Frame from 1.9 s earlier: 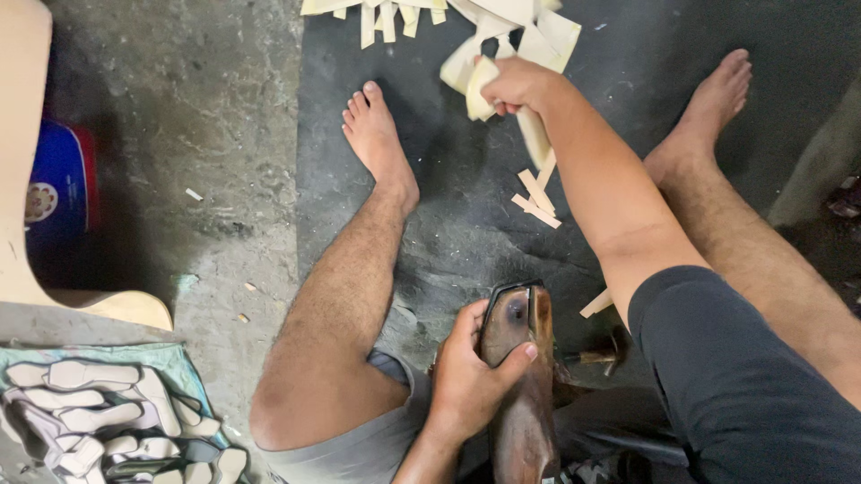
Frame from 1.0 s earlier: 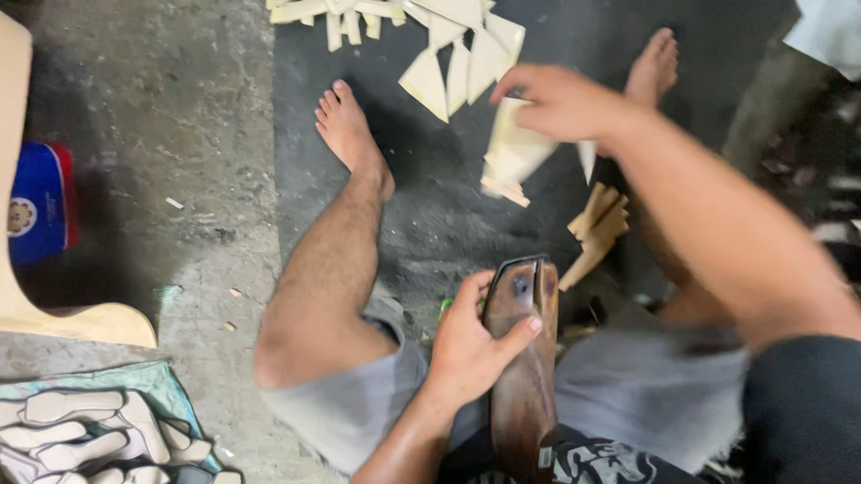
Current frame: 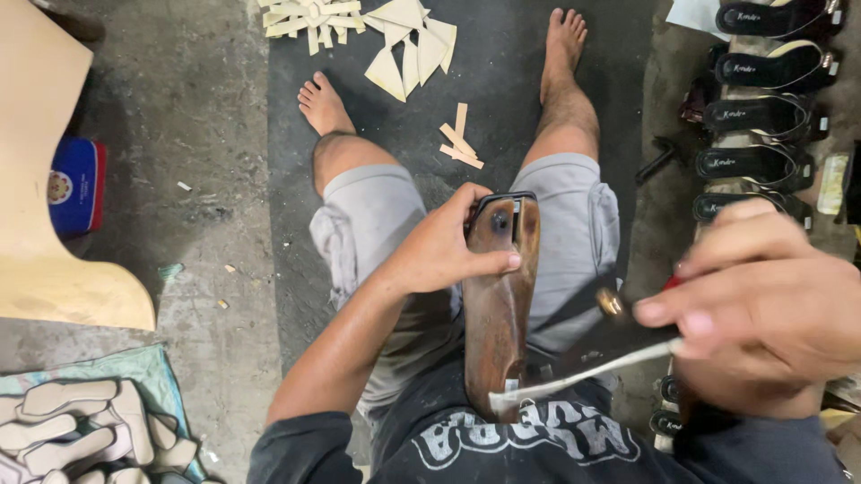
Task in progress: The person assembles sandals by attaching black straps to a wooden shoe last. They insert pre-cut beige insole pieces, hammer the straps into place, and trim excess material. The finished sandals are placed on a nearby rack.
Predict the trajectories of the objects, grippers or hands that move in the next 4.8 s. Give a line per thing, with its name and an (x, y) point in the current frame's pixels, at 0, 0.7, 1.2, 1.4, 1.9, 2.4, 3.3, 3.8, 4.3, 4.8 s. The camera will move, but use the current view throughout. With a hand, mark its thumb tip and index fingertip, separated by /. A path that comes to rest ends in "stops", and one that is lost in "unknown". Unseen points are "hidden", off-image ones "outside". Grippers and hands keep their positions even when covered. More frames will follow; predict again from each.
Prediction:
brown wooden shoe last: (499, 307) (505, 300) (511, 313) (513, 307) (522, 303) (517, 307) (524, 313) (544, 326) (560, 343) (559, 350)
black sandal insole with tan underside: (490, 199) (499, 194) (520, 200) (518, 201) (526, 201) (522, 207) (522, 222) (558, 229) (581, 244) (584, 255)
black strap with gold ornament and cream lining: (612, 323) (585, 392) (524, 294) (509, 277) (527, 283) (520, 284) (509, 304) (549, 306) (549, 308) (549, 316)
left hand: (516, 263)/(497, 203) (510, 240)/(505, 203) (491, 202)/(505, 212) (497, 236)/(511, 211) (501, 286)/(518, 218) (512, 284)/(511, 218) (500, 304)/(507, 233) (544, 298)/(530, 227) (527, 267)/(518, 274) (539, 277)/(530, 264)
right hand: (681, 349)/(677, 308) (685, 370)/(710, 340) (586, 276)/(599, 255) (574, 266)/(585, 242) (573, 268)/(562, 261) (562, 272)/(555, 263) (564, 263)/(556, 254) (608, 282)/(572, 260) (595, 297)/(579, 268) (598, 300)/(575, 266)

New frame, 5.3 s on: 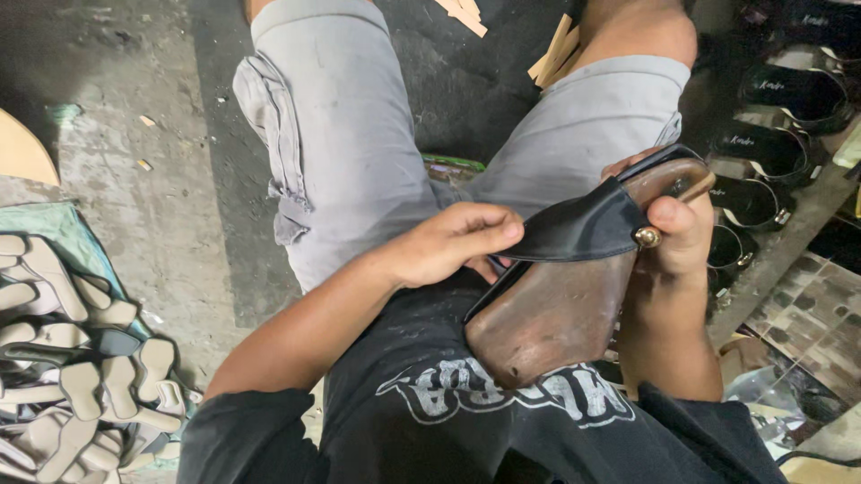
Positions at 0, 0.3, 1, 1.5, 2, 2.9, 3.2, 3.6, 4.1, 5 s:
brown wooden shoe last: (572, 289) (579, 298) (481, 247) (426, 303) (457, 262) hidden hidden (474, 270) (471, 260) (475, 271)
black sandal insole with tan underside: (518, 272) (524, 291) (541, 132) (418, 215) (498, 202) (527, 219) (513, 217) (522, 215) (516, 203) (533, 210)
black strap with gold ornament and cream lining: (589, 229) (597, 249) (494, 215) (435, 277) (474, 240) (495, 226) (479, 230) (486, 227) (487, 185) (501, 206)
left hand: (513, 227)/(521, 249) (520, 270)/(513, 277) (470, 254)/(510, 185) (382, 306)/(443, 244) (457, 207)/(481, 117) (489, 177)/(499, 152) (497, 171)/(507, 154) (509, 199)/(512, 158) (511, 215)/(504, 147) (501, 247)/(502, 150)
right hand: (658, 211)/(632, 183) (670, 235)/(646, 190) (607, 201)/(552, 194) (495, 280)/(495, 289) (514, 283)/(461, 264) (579, 224)/(560, 164) (550, 214)/(540, 175) (554, 219)/(545, 169) (530, 232)/(527, 173) (534, 242)/(537, 187)

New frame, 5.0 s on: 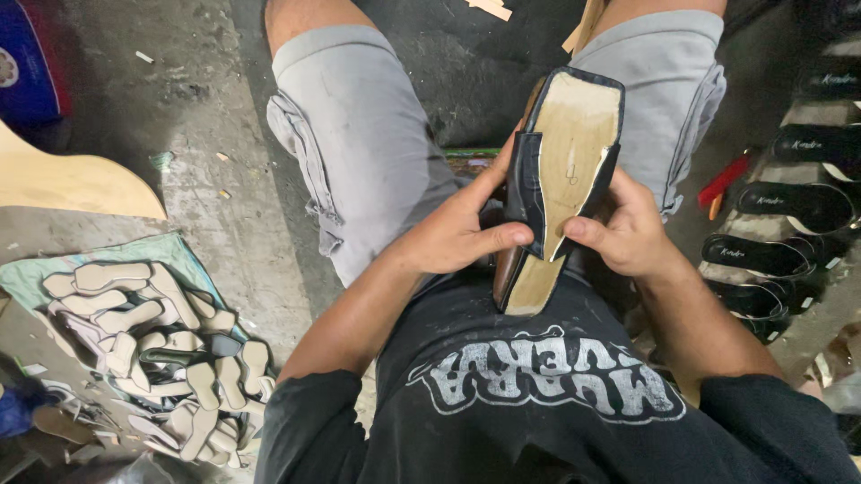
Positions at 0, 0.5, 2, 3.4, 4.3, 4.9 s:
brown wooden shoe last: (506, 262) (503, 265) (633, 87) (512, 90) (508, 85) (502, 95)
black sandal insole with tan underside: (562, 191) (564, 189) (627, 174) (550, 122) (543, 123) (537, 128)
black strap with gold ornament and cream lining: (526, 191) (526, 187) (568, 176) (577, 103) (584, 92) (578, 101)
bunch of beige strips: (583, 30) (583, 30) (583, 30) (593, 76) (632, 102) (701, 107)
left hand: (528, 237)/(518, 133) (533, 223)/(509, 134) (526, 239)/(512, 205) (514, 116)/(446, 79) (490, 103)/(452, 78) (484, 124)/(447, 82)
right hand: (569, 224)/(568, 162) (565, 230)/(565, 165) (600, 231)/(630, 159) (605, 78)/(613, 88) (653, 109)/(653, 99) (727, 138)/(720, 123)

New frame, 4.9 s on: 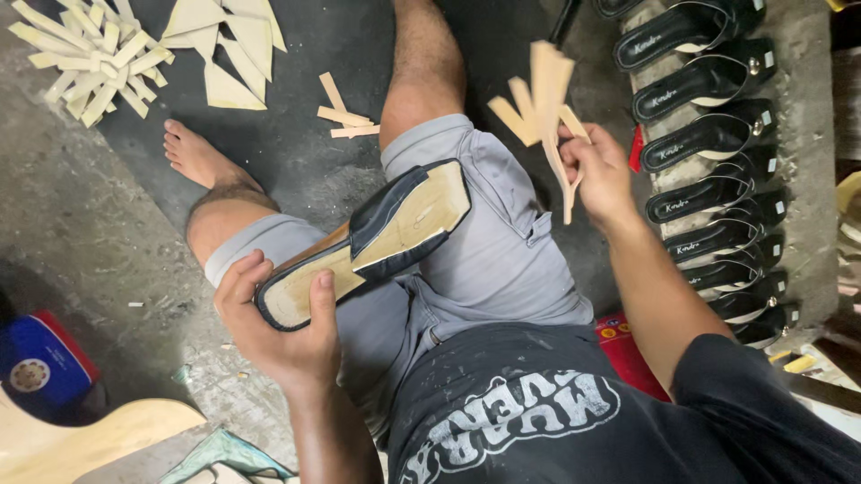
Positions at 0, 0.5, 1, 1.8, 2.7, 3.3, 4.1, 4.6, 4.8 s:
brown wooden shoe last: (320, 246) (346, 232) (355, 227) (349, 234) (336, 228) (402, 269) (461, 294) stops
black sandal insole with tan underside: (363, 250) (378, 244) (372, 251) (375, 246) (374, 238) (261, 281) (521, 151) outside outside
black strap with gold ornament and cream lining: (383, 215) (398, 206) (389, 208) (391, 210) (386, 207) (355, 294) (496, 86) outside outside
bunch of beige strips: (545, 118) (518, 170) (500, 175) (526, 144) (383, 108) stops
single beige strip: hidden (514, 178) (397, 256) (400, 244) (390, 241) hidden hidden hidden hidden
left hand: (321, 270)/(267, 267) (319, 267)/(274, 251) (327, 265)/(294, 261) (337, 262)/(289, 268) (303, 267)/(271, 266) (208, 356)/(289, 227) (304, 260)/(381, 159) (447, 244)/(450, 210) (439, 235)/(442, 200)
right hand: (568, 138)/(561, 127) (534, 196)/(517, 162) (399, 252)/(402, 245) (524, 194)/(530, 187) (510, 217)/(517, 153) (457, 316)/(429, 271) (594, 291)/(556, 252) outside outside

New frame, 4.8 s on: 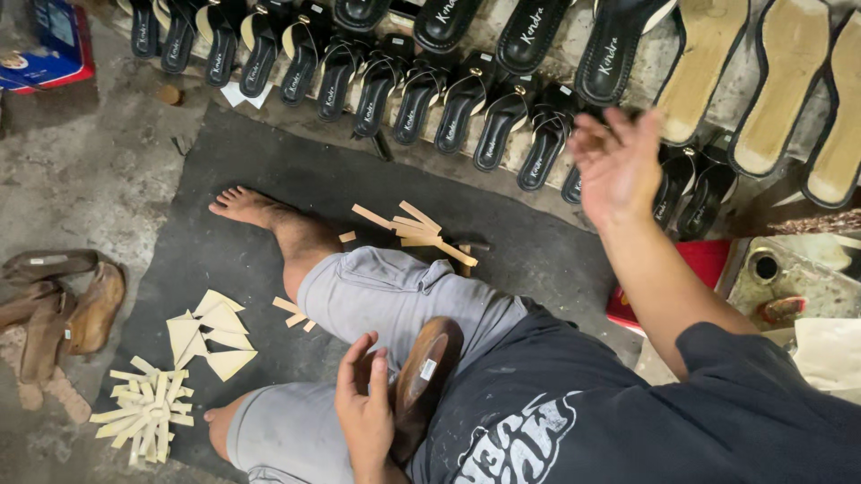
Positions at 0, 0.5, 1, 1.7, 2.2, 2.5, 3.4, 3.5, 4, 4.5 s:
brown wooden shoe last: (424, 379) (396, 362) (370, 345) (426, 387) (413, 383) (374, 387) (376, 390) (378, 386) (390, 389) (402, 391)
black sandal insole with tan underside: (700, 65) (306, 364) (315, 438) (361, 347) (386, 349) (401, 347) (393, 353) (385, 348) (350, 333) (341, 346)
black strap with gold ornament and cream lining: hidden hidden hidden hidden hidden (290, 310) (304, 315) (295, 309) (320, 243) (366, 247)
left hand: (378, 363)/(367, 340) (304, 384)/(307, 349) outside/(320, 411) (366, 412)/(399, 344) (374, 379)/(366, 375) (353, 381)/(348, 381) (353, 384)/(347, 384) (353, 379)/(346, 378) (355, 379)/(328, 363) (341, 388)/(332, 368)
right hand: (657, 120)/(609, 118) (451, 338)/(403, 315) (407, 343)/(380, 316) (348, 331)/(337, 330) (347, 340)/(347, 341) (300, 314)/(298, 308) (312, 320)/(302, 308) (289, 313)/(285, 306) (305, 214)/(285, 219) (369, 239)/(362, 233)

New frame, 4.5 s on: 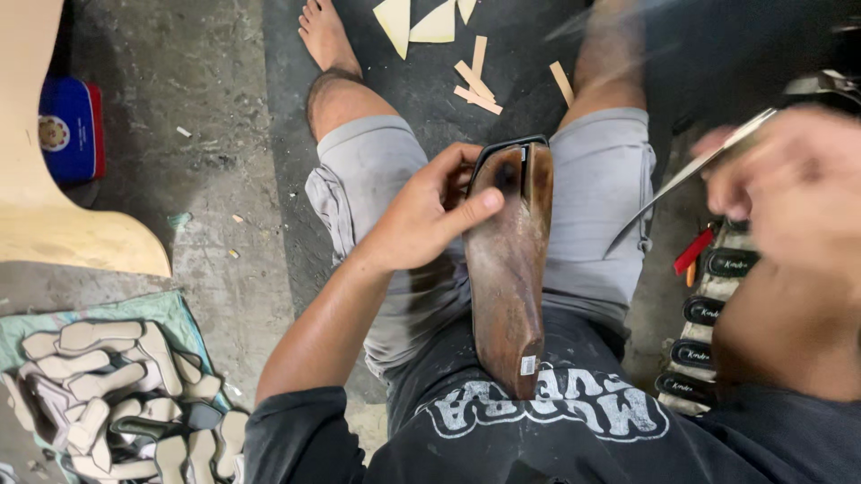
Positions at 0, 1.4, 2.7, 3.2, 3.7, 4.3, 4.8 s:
brown wooden shoe last: (509, 269) (524, 263) (557, 295) (563, 305) (583, 287) (602, 315) (519, 252)
black sandal insole with tan underside: (503, 145) (523, 151) (591, 178) (589, 190) (530, 293) (540, 312) (540, 136)
black strap with gold ornament and cream lining: (700, 168) (520, 247) (547, 262) (549, 267) (587, 232) (617, 270) (528, 221)
left hand: (501, 197)/(500, 160) (498, 244)/(500, 178) (549, 259)/(528, 225) (534, 223)/(535, 226) (527, 235)/(540, 254) (566, 299)/(541, 283) (517, 264)/(527, 222)
right hand: (725, 177)/(717, 155) (581, 218)/(577, 205) (611, 250)/(577, 198) (596, 237)/(577, 215) (643, 193)/(617, 178) (693, 238)/(658, 194) (596, 187)/(553, 175)

